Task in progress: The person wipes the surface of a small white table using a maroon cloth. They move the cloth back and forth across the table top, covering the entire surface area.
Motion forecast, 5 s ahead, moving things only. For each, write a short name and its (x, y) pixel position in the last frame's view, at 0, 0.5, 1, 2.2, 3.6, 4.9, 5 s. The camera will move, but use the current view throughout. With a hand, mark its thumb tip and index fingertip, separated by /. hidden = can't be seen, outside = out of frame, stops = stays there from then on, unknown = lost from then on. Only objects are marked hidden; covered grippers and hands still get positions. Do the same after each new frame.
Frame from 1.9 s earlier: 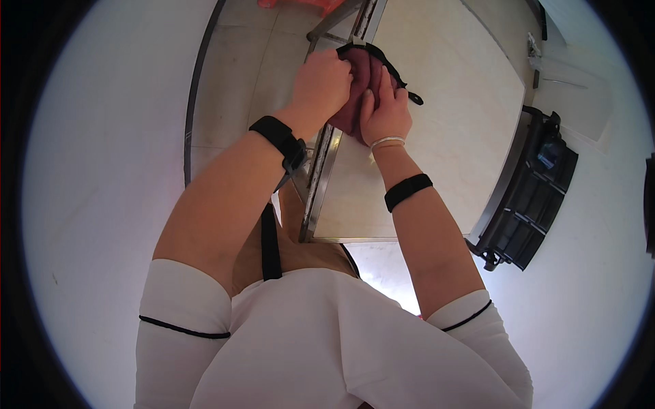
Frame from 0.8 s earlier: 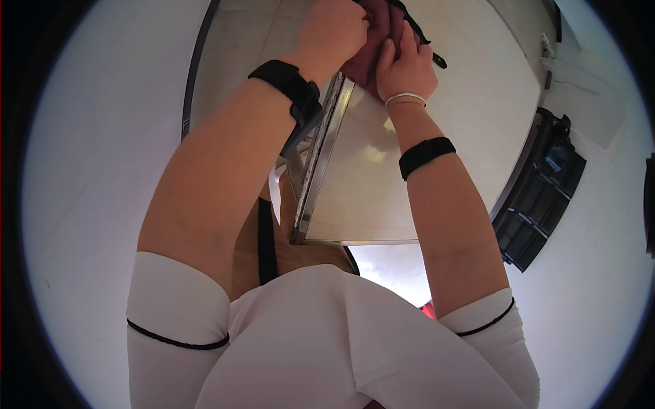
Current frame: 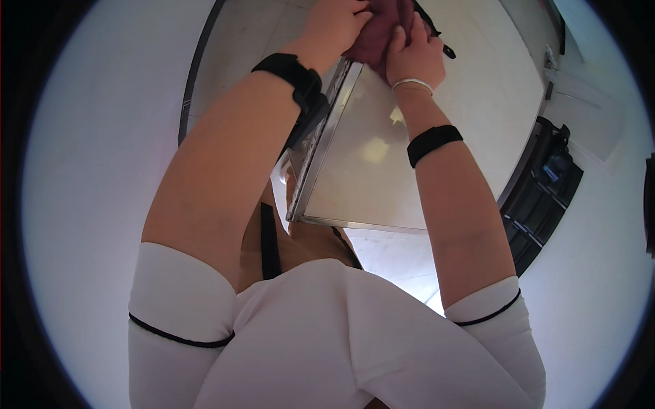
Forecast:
maroon cloth with black trim: (382, 27) (363, 49) (356, 61) (353, 59) (348, 49) (355, 42) (355, 41)
left hand: (366, 14)/(364, 5) (347, 44)/(346, 33) (332, 63)/(331, 49) (339, 74)/(348, 35) (336, 60)/(343, 28) (344, 50)/(347, 19) (346, 49)/(348, 19)
right hand: (397, 30)/(416, 17) (376, 55)/(393, 34) (366, 68)/(380, 41) (362, 74)/(377, 46) (346, 63)/(371, 39) (354, 54)/(381, 31) (355, 53)/(382, 30)

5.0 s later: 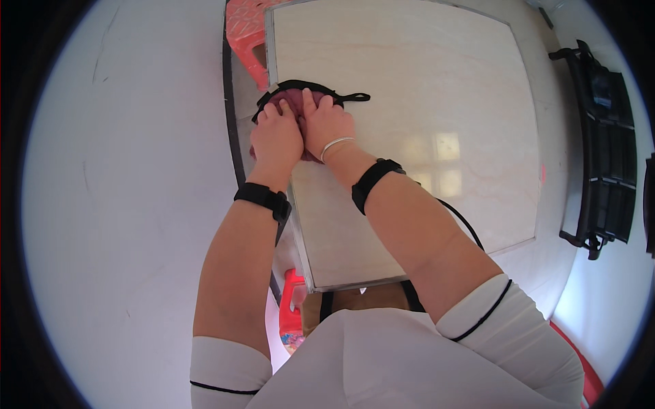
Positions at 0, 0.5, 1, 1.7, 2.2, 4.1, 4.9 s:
maroon cloth with black trim: (297, 112) (296, 110) (295, 110) (314, 131) (325, 158) (315, 176) (318, 177)
left hand: (294, 122)/(282, 101) (291, 119)/(279, 100) (291, 117)/(279, 96) (308, 140)/(299, 112) (319, 174)/(311, 141) (315, 212)/(285, 156) (304, 198)/(277, 174)
right hand: (302, 121)/(310, 91) (301, 118)/(309, 89) (302, 114)/(308, 87) (319, 137)/(330, 108) (333, 166)/(342, 133) (328, 204)/(325, 150) (337, 203)/(320, 157)

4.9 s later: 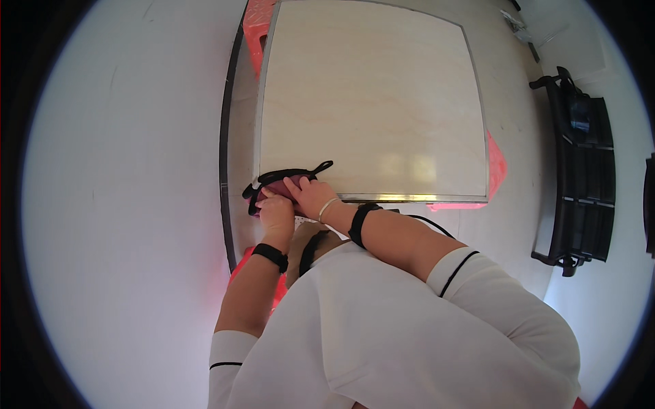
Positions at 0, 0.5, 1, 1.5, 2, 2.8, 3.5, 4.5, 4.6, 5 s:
maroon cloth with black trim: (286, 190) (289, 192) (295, 190) (308, 190) (347, 192) (260, 183) (258, 183) (279, 177) stops
left hand: (277, 203)/(262, 187) (284, 205)/(269, 191) (292, 203)/(275, 188) (306, 204)/(286, 184) (328, 208)/(338, 184) (243, 201)/(248, 175) (251, 201)/(247, 177) (273, 195)/(268, 172) stops
right hand: (295, 206)/(287, 178) (302, 208)/(293, 179) (307, 207)/(298, 177) (320, 203)/(312, 173) (357, 206)/(358, 174) (269, 195)/(266, 164) (268, 198)/(261, 166) (290, 192)/(283, 161) stops

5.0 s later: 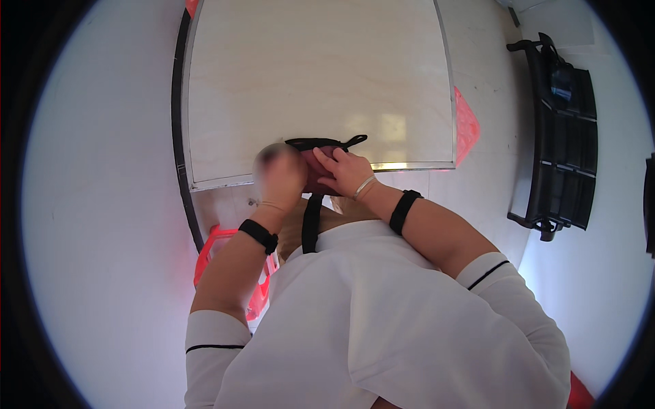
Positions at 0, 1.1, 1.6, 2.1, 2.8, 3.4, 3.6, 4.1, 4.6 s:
maroon cloth with black trim: (310, 167) (314, 165) (315, 163) (317, 161) (319, 157) (322, 156) (324, 155) (326, 156) (328, 158)
left hand: (302, 185)/(300, 160) (306, 184)/(304, 158) (309, 183)/(305, 157) (309, 179)/(308, 154) (310, 177)/(310, 151) (312, 175)/(313, 150) (314, 173)/(314, 150) (316, 175)/(316, 153) (317, 164)/(316, 162)
right hand: (323, 181)/(315, 149) (327, 180)/(319, 148) (332, 177)/(321, 146) (333, 175)/(323, 144) (333, 172)/(325, 142) (334, 170)/(328, 141) (334, 170)/(330, 141) (336, 173)/(333, 143) (335, 173)/(334, 146)

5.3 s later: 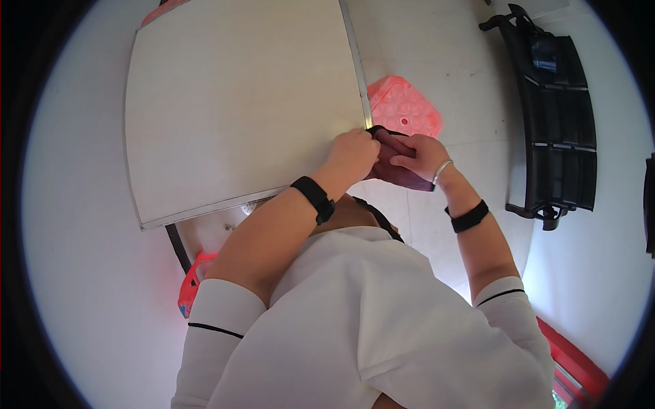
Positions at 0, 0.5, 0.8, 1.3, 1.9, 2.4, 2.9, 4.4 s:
maroon cloth with black trim: (390, 158) (376, 151) (374, 142) (397, 132) (396, 140) (396, 140) (339, 149) (331, 135)
left hand: (370, 157)/(368, 150) (362, 154)/(365, 139) (361, 150)/(367, 130) (384, 150)/(388, 120) (383, 156)/(388, 125) (384, 154)/(384, 125) (328, 168)/(318, 135) (316, 142)/(312, 118)
right hand: (396, 163)/(391, 138) (378, 165)/(387, 139) (381, 157)/(387, 128) (409, 148)/(410, 111) (408, 153)/(409, 116) (413, 148)/(405, 113) (361, 189)/(359, 122) (330, 166)/(348, 119)

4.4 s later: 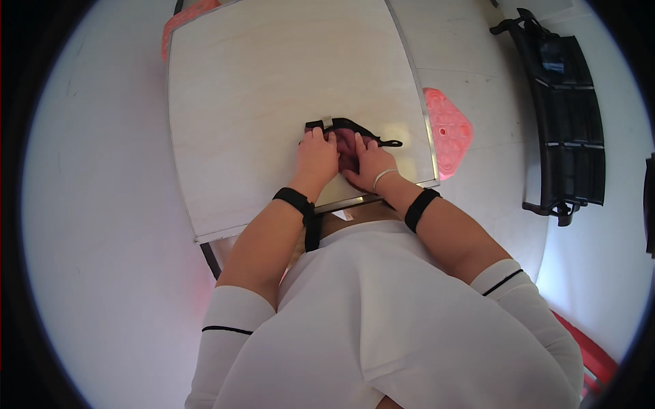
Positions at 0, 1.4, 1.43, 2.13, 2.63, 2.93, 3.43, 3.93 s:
maroon cloth with black trim: (347, 148) (352, 142) (351, 141) (349, 143) (385, 188) (402, 195) (394, 164) (385, 119)
left hand: (335, 154)/(331, 134) (348, 161)/(341, 140) (347, 158)/(340, 137) (342, 155)/(335, 134) (379, 203)/(375, 180) (395, 214)/(392, 192) (389, 180)/(385, 158) (379, 130)/(375, 111)
right hand: (348, 173)/(361, 134) (362, 166)/(361, 130) (360, 163)/(360, 127) (354, 159)/(358, 125) (390, 209)/(394, 173) (407, 219)/(412, 184) (401, 182)/(405, 147) (392, 134)/(395, 101)

